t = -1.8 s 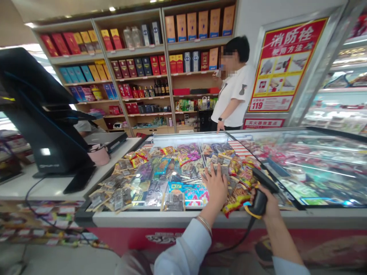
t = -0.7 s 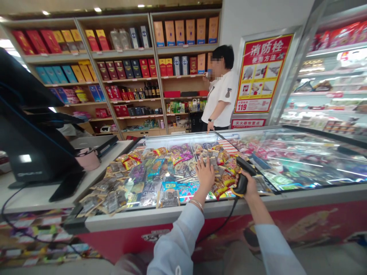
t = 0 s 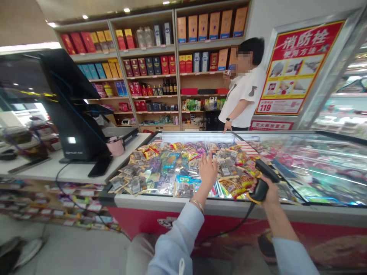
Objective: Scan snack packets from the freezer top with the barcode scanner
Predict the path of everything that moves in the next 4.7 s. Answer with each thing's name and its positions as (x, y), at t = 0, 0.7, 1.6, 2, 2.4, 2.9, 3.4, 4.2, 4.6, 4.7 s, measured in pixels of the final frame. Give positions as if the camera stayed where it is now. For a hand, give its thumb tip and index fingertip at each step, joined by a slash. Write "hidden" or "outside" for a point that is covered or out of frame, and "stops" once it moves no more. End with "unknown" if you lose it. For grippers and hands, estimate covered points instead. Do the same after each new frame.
black and yellow barcode scanner: (262, 185) (197, 177) (180, 180) (180, 180) (180, 180) (180, 181) (179, 181) (201, 177) (252, 182) (260, 184)
clear packet of dark snack: hidden hidden (132, 164) (134, 161) (149, 159) (151, 159) (155, 149) (178, 159) (219, 166) (223, 165)
left hand: (215, 161)/(211, 153) (157, 163)/(156, 156) (136, 169)/(133, 163) (138, 166)/(136, 165) (146, 161)/(144, 161) (149, 161)/(148, 158) (154, 152)/(154, 150) (173, 161)/(172, 154) (218, 169)/(216, 161) (224, 171)/(220, 162)
right hand: (259, 175)/(258, 177) (195, 168)/(194, 169) (176, 171)/(176, 174) (176, 171)/(177, 174) (176, 171)/(176, 174) (175, 172)/(176, 175) (174, 172)/(176, 175) (198, 167)/(197, 169) (249, 171)/(247, 173) (257, 174)/(255, 177)

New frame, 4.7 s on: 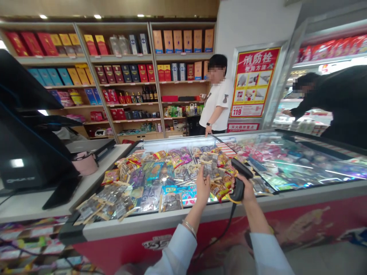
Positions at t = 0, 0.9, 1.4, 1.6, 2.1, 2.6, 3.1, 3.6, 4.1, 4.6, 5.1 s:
black and yellow barcode scanner: (239, 183) (240, 185) (240, 185) (241, 185) (209, 182) (182, 190) (182, 193) (181, 198) stops
clear packet of dark snack: (206, 170) (201, 175) (201, 176) (200, 175) hidden hidden hidden hidden hidden hidden hidden
clear tan-edged snack packet: (172, 202) (172, 202) (172, 202) (172, 202) (172, 202) (165, 201) (152, 174) (146, 177) (149, 175) stops
left hand: (208, 176)/(204, 166) (206, 180)/(204, 172) (205, 181)/(206, 174) (204, 180)/(205, 173) (154, 174)/(154, 168) (170, 202)/(166, 195) (153, 178)/(149, 181) (150, 181)/(139, 172) (150, 183)/(145, 172) stops
right hand: (236, 174)/(234, 177) (236, 175)/(236, 178) (236, 176)/(237, 180) (236, 175)/(237, 179) (205, 172)/(205, 174) (177, 180)/(178, 183) (176, 183)/(176, 186) stops

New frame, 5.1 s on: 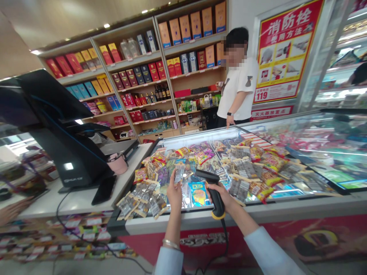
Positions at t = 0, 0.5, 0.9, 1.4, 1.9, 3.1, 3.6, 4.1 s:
black and yellow barcode scanner: (215, 196) (215, 195) (246, 185) (303, 179) (302, 180) (255, 168) (208, 172) (208, 172)
clear tan-edged snack packet: (179, 174) (179, 174) (202, 172) (235, 178) (235, 181) (244, 186) stops
left hand: (179, 182)/(174, 170) (179, 182)/(173, 171) (205, 180)/(194, 167) (238, 186)/(232, 172) (236, 187)/(229, 173) (200, 166)/(196, 159) (183, 153)/(182, 154) (187, 154)/(187, 154)
right hand: (207, 185)/(206, 187) (207, 184)/(206, 186) (239, 171)/(233, 172) (301, 166)/(293, 167) (297, 167)/(290, 168) (250, 159)/(247, 160) (203, 163)/(202, 166) (204, 164)/(203, 167)

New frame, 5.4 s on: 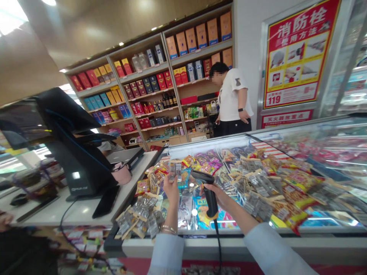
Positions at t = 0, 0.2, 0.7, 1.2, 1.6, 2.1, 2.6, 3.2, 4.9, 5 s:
black and yellow barcode scanner: (209, 197) (209, 201) (209, 202) (222, 196) (308, 190) (325, 209) (325, 210) (270, 196) (223, 188) (222, 189)
small clear snack packet: (174, 170) (174, 171) (174, 169) (181, 173) (239, 185) (248, 192) (245, 195) (232, 208) hidden hidden
left hand: (176, 176)/(174, 175) (175, 176)/(172, 173) (173, 176)/(172, 171) (182, 175)/(180, 171) (241, 188)/(237, 183) (255, 201)/(247, 185) (250, 199)/(245, 186) (194, 172)/(193, 166) (198, 167)/(195, 164) (191, 164)/(190, 163)
right hand: (204, 184)/(202, 187) (203, 188)/(200, 190) (202, 189)/(201, 193) (217, 180)/(215, 182) (302, 171)/(292, 176) (312, 192)/(308, 196) (313, 191)/(307, 194) (263, 180)/(259, 183) (221, 176)/(219, 182) unknown

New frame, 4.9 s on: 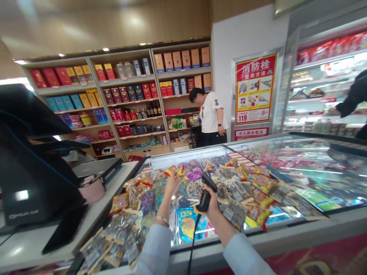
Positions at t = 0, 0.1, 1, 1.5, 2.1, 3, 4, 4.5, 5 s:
black and yellow barcode scanner: (206, 196) (205, 197) (196, 211) (196, 212) (209, 204) (285, 202) (227, 206) (177, 214) (178, 215)
yellow and red snack packet: (175, 172) (174, 172) (168, 180) (169, 180) (176, 177) (223, 192) (223, 201) stops
clear packet of brown snack: hidden hidden hidden hidden hidden hidden hidden (122, 224) (133, 205)
left hand: (182, 177)/(179, 174) (176, 174)/(174, 173) (171, 189)/(162, 176) (172, 188)/(163, 177) (182, 187)/(174, 174) (229, 203)/(225, 189) (151, 210)/(147, 200) (129, 224)/(118, 220) (136, 210)/(124, 202)

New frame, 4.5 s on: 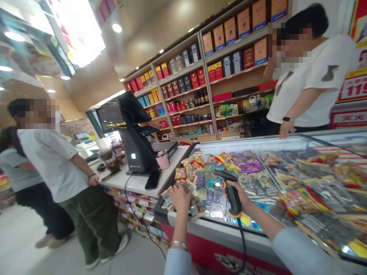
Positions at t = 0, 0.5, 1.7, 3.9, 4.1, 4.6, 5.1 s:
black and yellow barcode scanner: (232, 195) (233, 196) (232, 205) hidden outside outside outside
clear packet of brown snack: (183, 188) (191, 177) (188, 174) (263, 181) (266, 181) (267, 181) (261, 181)
left hand: (189, 190)/(181, 184) (193, 181)/(184, 172) (193, 182)/(182, 171) (272, 190)/(273, 183) (274, 190)/(274, 184) (274, 191)/(275, 184) (269, 190)/(272, 183)
right hand: (227, 181)/(225, 188) (228, 182)/(225, 189) (222, 187)/(219, 198) unknown

